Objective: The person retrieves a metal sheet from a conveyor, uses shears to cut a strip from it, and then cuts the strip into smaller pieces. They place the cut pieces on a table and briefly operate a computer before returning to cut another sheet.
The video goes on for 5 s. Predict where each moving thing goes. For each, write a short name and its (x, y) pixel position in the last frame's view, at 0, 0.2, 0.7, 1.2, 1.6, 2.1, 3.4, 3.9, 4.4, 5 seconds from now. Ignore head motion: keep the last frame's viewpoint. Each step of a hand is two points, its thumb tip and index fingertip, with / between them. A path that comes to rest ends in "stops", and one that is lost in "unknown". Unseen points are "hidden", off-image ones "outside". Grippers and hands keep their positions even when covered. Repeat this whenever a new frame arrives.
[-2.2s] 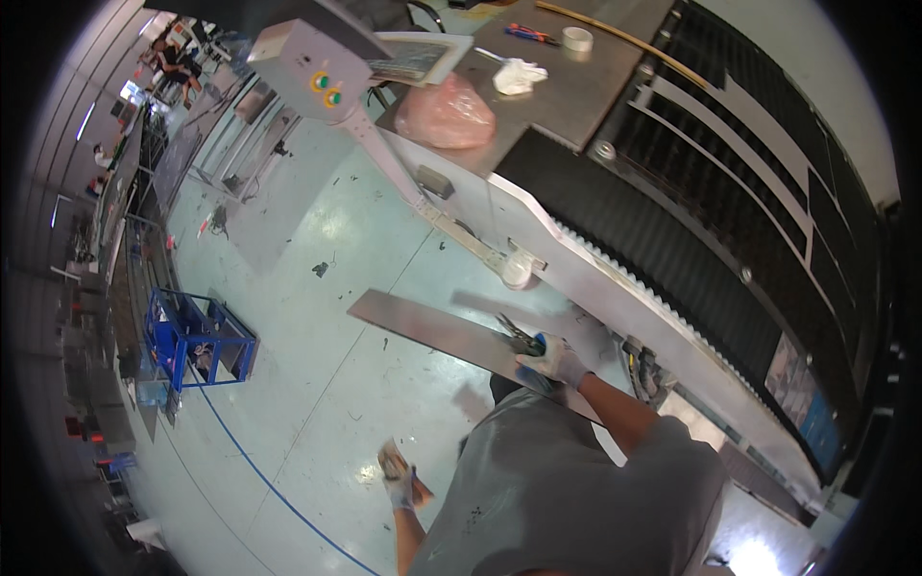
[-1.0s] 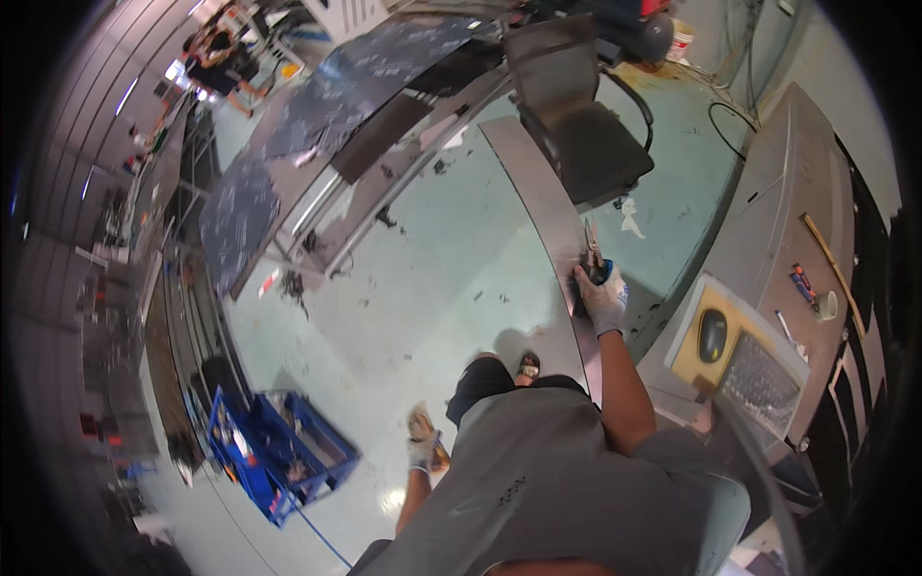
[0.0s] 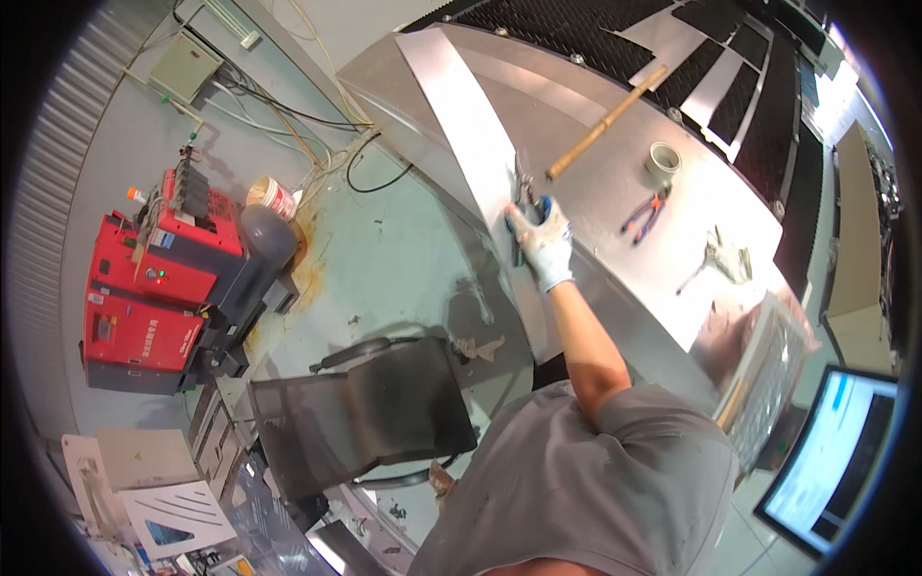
long steel strip: (490, 173) (510, 109) (502, 78) (496, 87) (513, 104) (521, 104) (465, 150) (382, 279) (187, 427) (188, 444)
dark-handled metal shears: (521, 199) (528, 97) (503, 55) (507, 71) (539, 147) (546, 161) stops
yellow plastic-wrapped remote control: (441, 480) (435, 419) (414, 164) (467, 114) stops
left hand: (457, 470)/(442, 478) (457, 423)/(437, 433) (428, 199)/(402, 181) (481, 136)/(490, 123) (455, 73)/(436, 68) (459, 78)/(440, 70) (472, 23)/(481, 22) (444, 54)/(499, 74) (396, 310)/(407, 315) (386, 302)/(386, 297)
right hand: (508, 209)/(540, 202) (524, 117)/(552, 121) (526, 81)/(547, 82) (535, 122)/(560, 111) (550, 193)/(583, 201) (600, 154)/(641, 171) (471, 198)/(485, 208) (352, 327)/(359, 331) (220, 369)/(234, 368) (202, 425)/(208, 424)

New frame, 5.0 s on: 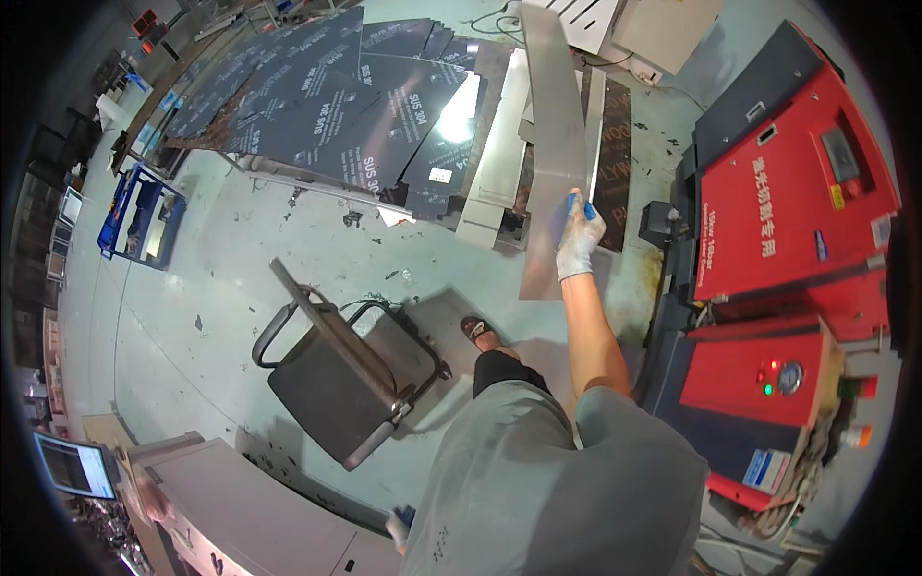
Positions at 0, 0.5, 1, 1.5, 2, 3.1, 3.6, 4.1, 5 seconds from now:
long steel strip: (559, 144) (511, 134) (514, 136) (514, 136) (514, 136) (514, 136) hidden hidden hidden
left hand: (388, 500)/(397, 500) (388, 488)/(395, 489) (420, 500)/(422, 497) (467, 543)/(478, 539) (485, 523)/(491, 517) (299, 531)/(303, 525) (268, 527)/(274, 525) (230, 517)/(233, 515) (222, 511)/(220, 515)
right hand: (578, 190)/(568, 202) (509, 174)/(515, 182) (495, 233)/(514, 215) (441, 408)/(443, 400) (389, 450)/(397, 445) (279, 466)/(288, 460) (140, 445)/(130, 430) (135, 441)/(126, 429) (137, 434)/(125, 424)

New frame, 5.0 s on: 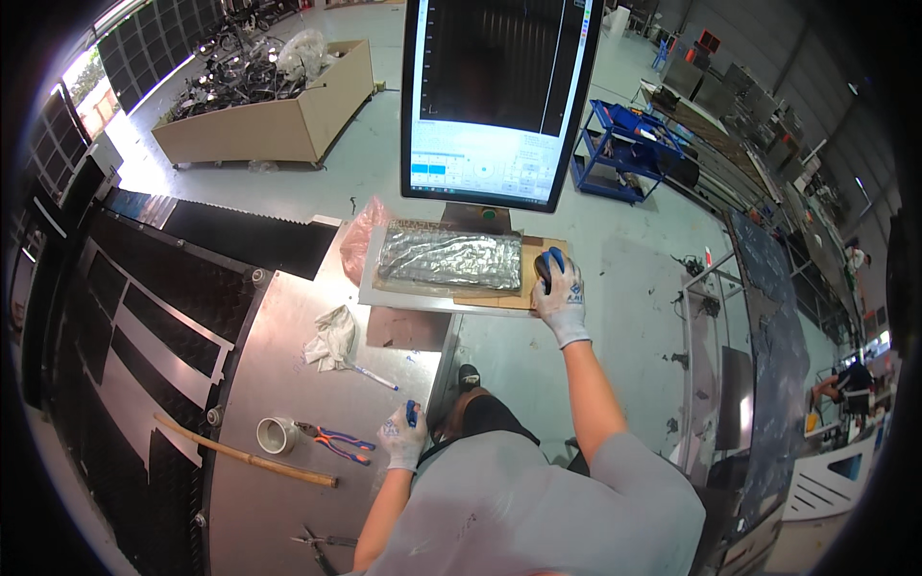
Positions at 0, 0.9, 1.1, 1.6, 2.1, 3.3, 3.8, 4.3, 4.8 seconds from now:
yellow plastic-wrapped remote control: outside outside outside outside outside outside outside (294, 569) (348, 420)
bamboo stick: (245, 456) (245, 456) (245, 456) (245, 456) (245, 456) (250, 501) (285, 525) stops
black computer mouse: (547, 271) (549, 272) (550, 272) (563, 260) (563, 255) (566, 252) (573, 231) (548, 280) (552, 278)
left hand: (419, 411)/(408, 406) (418, 408)/(408, 405) (423, 407)/(414, 404) (440, 399)/(431, 393) (407, 388)/(402, 382) (265, 504)/(251, 509) (305, 560)/(292, 569) (312, 562)/(288, 574) (361, 429)/(342, 404)
right hand: (540, 281)/(547, 253) (540, 283)/(550, 256) (544, 283)/(552, 258) (555, 265)/(563, 240) (555, 258)/(566, 234) (551, 254)/(568, 235) (559, 235)/(574, 217) (497, 306)/(499, 274) (389, 426)/(375, 402)

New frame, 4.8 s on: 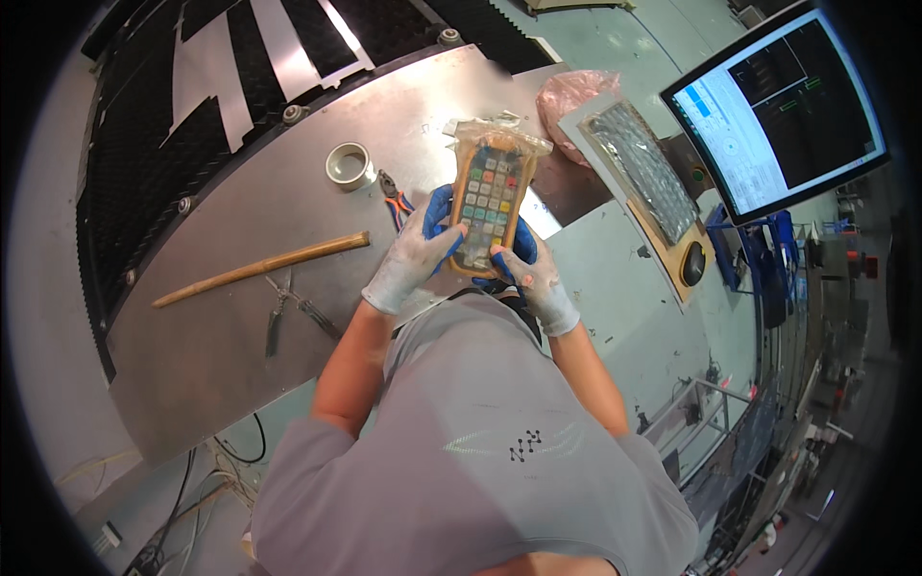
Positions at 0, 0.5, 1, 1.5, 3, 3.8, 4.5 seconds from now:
yellow plastic-wrapped remote control: (490, 202) (490, 222) (481, 225) (487, 226) (465, 230) stops
black computer mouse: (693, 264) (693, 264) (693, 264) (693, 264) (677, 252) stops
left hand: (463, 224)/(457, 189) (466, 237)/(453, 214) (460, 245)/(459, 221) (473, 255)/(459, 220) (454, 238)/(447, 220) (451, 230)/(440, 222) (452, 232)/(439, 222)
right hand: (496, 243)/(493, 213) (499, 258)/(494, 236) (486, 255)/(482, 235) (496, 255)/(491, 239) (664, 254)/(685, 240) stops

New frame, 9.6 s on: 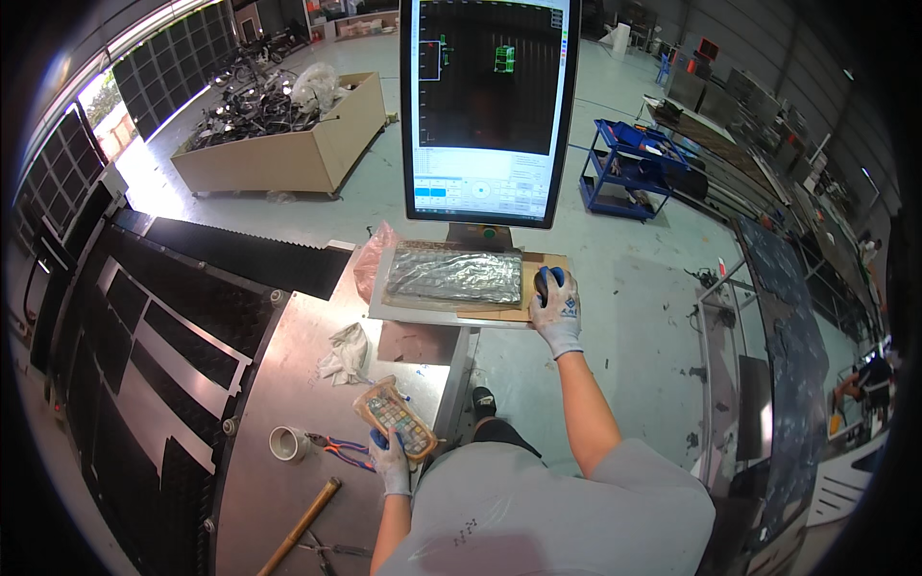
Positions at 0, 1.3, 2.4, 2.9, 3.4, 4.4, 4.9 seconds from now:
dark-handled metal shears: (324, 552) (324, 552) (324, 552) (324, 552) (324, 552) (324, 552) (328, 574)
yellow plastic-wrapped remote control: (396, 420) (395, 421) (397, 420) (402, 414) (413, 405) (407, 421) (363, 422)
left hand: (391, 429)/(383, 428) (391, 429)/(382, 429) (394, 429)/(382, 427) (398, 420)/(399, 419) (427, 422)/(408, 403) (428, 428)/(407, 422) (337, 517)/(305, 530)
right hand: (538, 297)/(546, 268) (537, 296)/(544, 270) (542, 294)/(549, 270) (553, 287)/(562, 268) (444, 420)/(436, 412) (438, 426)/(432, 419) (408, 421)/(401, 401)

